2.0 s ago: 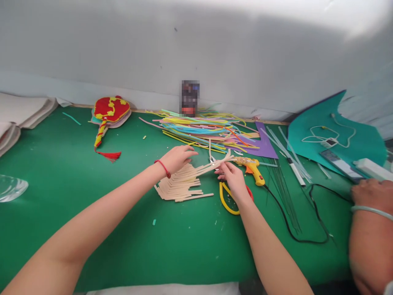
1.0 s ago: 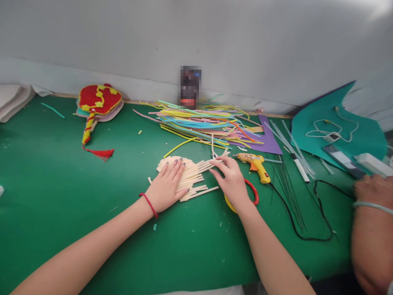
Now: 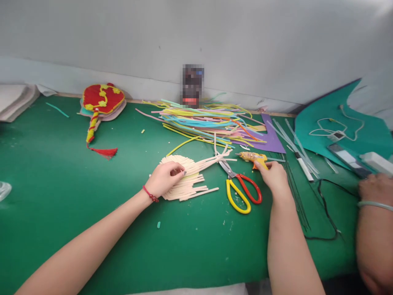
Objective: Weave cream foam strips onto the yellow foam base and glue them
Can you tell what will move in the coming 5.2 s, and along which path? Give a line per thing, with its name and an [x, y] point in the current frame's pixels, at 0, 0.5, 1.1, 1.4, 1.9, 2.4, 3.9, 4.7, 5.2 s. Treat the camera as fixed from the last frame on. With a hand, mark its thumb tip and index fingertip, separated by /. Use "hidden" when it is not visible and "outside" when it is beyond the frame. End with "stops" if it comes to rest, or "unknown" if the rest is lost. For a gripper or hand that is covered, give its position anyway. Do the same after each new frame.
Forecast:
yellow hot glue gun: [258, 161] [262, 153] [207, 172] [205, 173] [206, 172] [213, 171] [218, 170] [229, 169] [245, 167]
left hand: [184, 172]/[185, 174] [184, 173]/[185, 175] [182, 172]/[183, 173] [182, 172]/[183, 173] [182, 172]/[183, 173] [182, 172]/[183, 174] [182, 172]/[183, 174] [182, 172]/[183, 174] [176, 165]/[178, 165]
right hand: [256, 162]/[262, 167] [254, 162]/[266, 162] [209, 182]/[213, 177] [208, 182]/[210, 179] [210, 182]/[211, 179] [217, 181]/[218, 177] [222, 181]/[222, 176] [230, 178]/[237, 173] unknown

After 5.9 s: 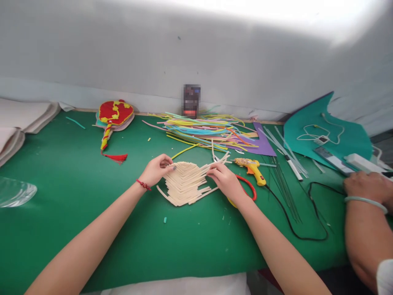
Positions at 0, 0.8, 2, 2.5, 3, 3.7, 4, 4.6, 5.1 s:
left hand: [176, 167]/[171, 165] [184, 190]/[180, 176] [186, 197]/[183, 184] [185, 196]/[183, 184] [185, 195]/[183, 184] [186, 196]/[184, 183] [191, 201]/[187, 183] [190, 204]/[185, 180] [195, 177]/[187, 162]
right hand: [209, 174]/[207, 176] [207, 172]/[200, 172] [194, 191]/[191, 174] [194, 192]/[189, 176] [195, 190]/[192, 174] [194, 188]/[193, 169] [193, 188]/[192, 168] [189, 195]/[186, 175] [201, 180]/[205, 161]

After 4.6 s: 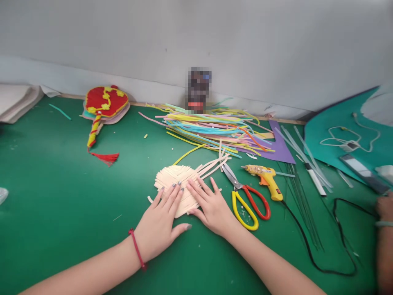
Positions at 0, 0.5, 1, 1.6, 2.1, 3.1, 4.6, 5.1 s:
yellow foam base with woven cream strips: [179, 188] [179, 188] [179, 188] [179, 188] [179, 188] [179, 188] [209, 171] [197, 178]
left hand: [190, 223]/[185, 190] [197, 186]/[189, 166] [201, 191]/[198, 170] [185, 180]/[182, 162] [177, 183]/[177, 166] [165, 154]/[167, 152] [197, 208]/[204, 203] [183, 164]/[184, 161]
right hand: [188, 210]/[187, 185] [204, 194]/[211, 172] [205, 196]/[212, 173] [200, 194]/[205, 171] [183, 178]/[185, 161] [209, 170]/[202, 172] [226, 176]/[217, 161] [212, 181]/[207, 165]

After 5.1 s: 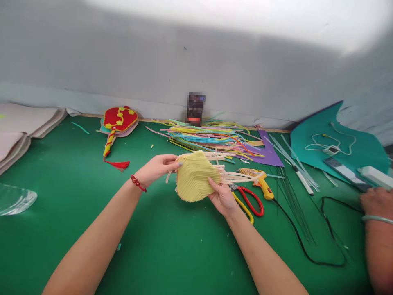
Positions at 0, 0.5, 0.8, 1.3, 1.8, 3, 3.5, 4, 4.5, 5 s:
yellow foam base with woven cream strips: [197, 176] [196, 181] [194, 190] [194, 197] [194, 194] [206, 169] [202, 183] [194, 178] [200, 197] [215, 161]
left hand: [186, 164]/[186, 164] [188, 171]/[187, 167] [190, 178]/[188, 173] [192, 187]/[189, 184] [194, 189]/[190, 187] [197, 179]/[205, 171] [188, 162]/[180, 145] [189, 166]/[186, 166] [198, 183]/[200, 185] [206, 197]/[211, 175]
right hand: [209, 178]/[206, 167] [206, 177]/[204, 170] [204, 179]/[202, 174] [201, 182]/[198, 177] [203, 180]/[199, 179] [231, 168]/[211, 160] [220, 170]/[204, 167] [219, 170]/[206, 168] [215, 179]/[208, 176] [221, 170]/[221, 163]

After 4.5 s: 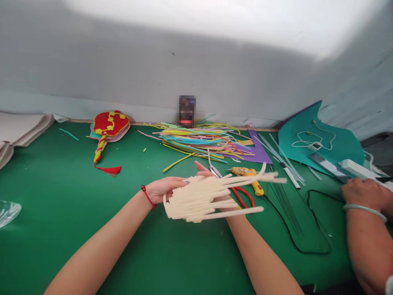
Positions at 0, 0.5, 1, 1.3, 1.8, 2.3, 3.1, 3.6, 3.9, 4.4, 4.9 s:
yellow foam base with woven cream strips: [193, 197] [207, 161] [197, 168] [192, 164] [176, 148] [167, 146] [131, 130] [168, 143] [159, 141] [162, 143] [159, 142]
scissors with red and yellow handles: [233, 190] [233, 190] [233, 190] [233, 190] [228, 189] [225, 186] [217, 184] [204, 189] [208, 187] [206, 189] [194, 187]
left hand: [190, 184]/[193, 186] [198, 197]/[203, 176] [190, 175]/[195, 169] [188, 169]/[186, 162] [172, 156]/[171, 146] [157, 150]/[162, 144] [118, 138]/[123, 127] [157, 146]/[162, 140] [150, 144]/[151, 137] [152, 146]/[154, 139] [150, 148]/[151, 138]
right hand: [207, 179]/[200, 177] [212, 170]/[212, 163] [209, 172]/[207, 168] [208, 172]/[203, 172] [233, 201]/[232, 192] [228, 195]/[230, 194] [214, 188]/[220, 190] [207, 196]/[210, 193] [201, 192]/[214, 193] [197, 189]/[205, 194] [186, 185]/[191, 194]

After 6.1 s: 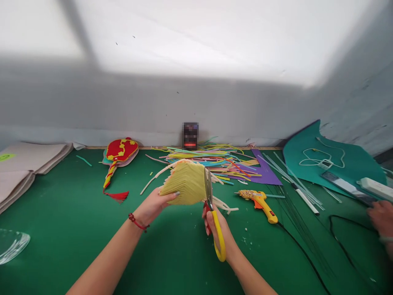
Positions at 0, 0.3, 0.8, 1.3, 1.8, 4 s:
yellow foam base with woven cream strips: [186, 183] [185, 184] [171, 170] [182, 181] [184, 184] [181, 178]
left hand: [180, 194]/[184, 184] [180, 190]/[183, 187] [169, 178]/[168, 167] [182, 189]/[181, 179] [184, 193]/[182, 182] [178, 187]/[179, 175]

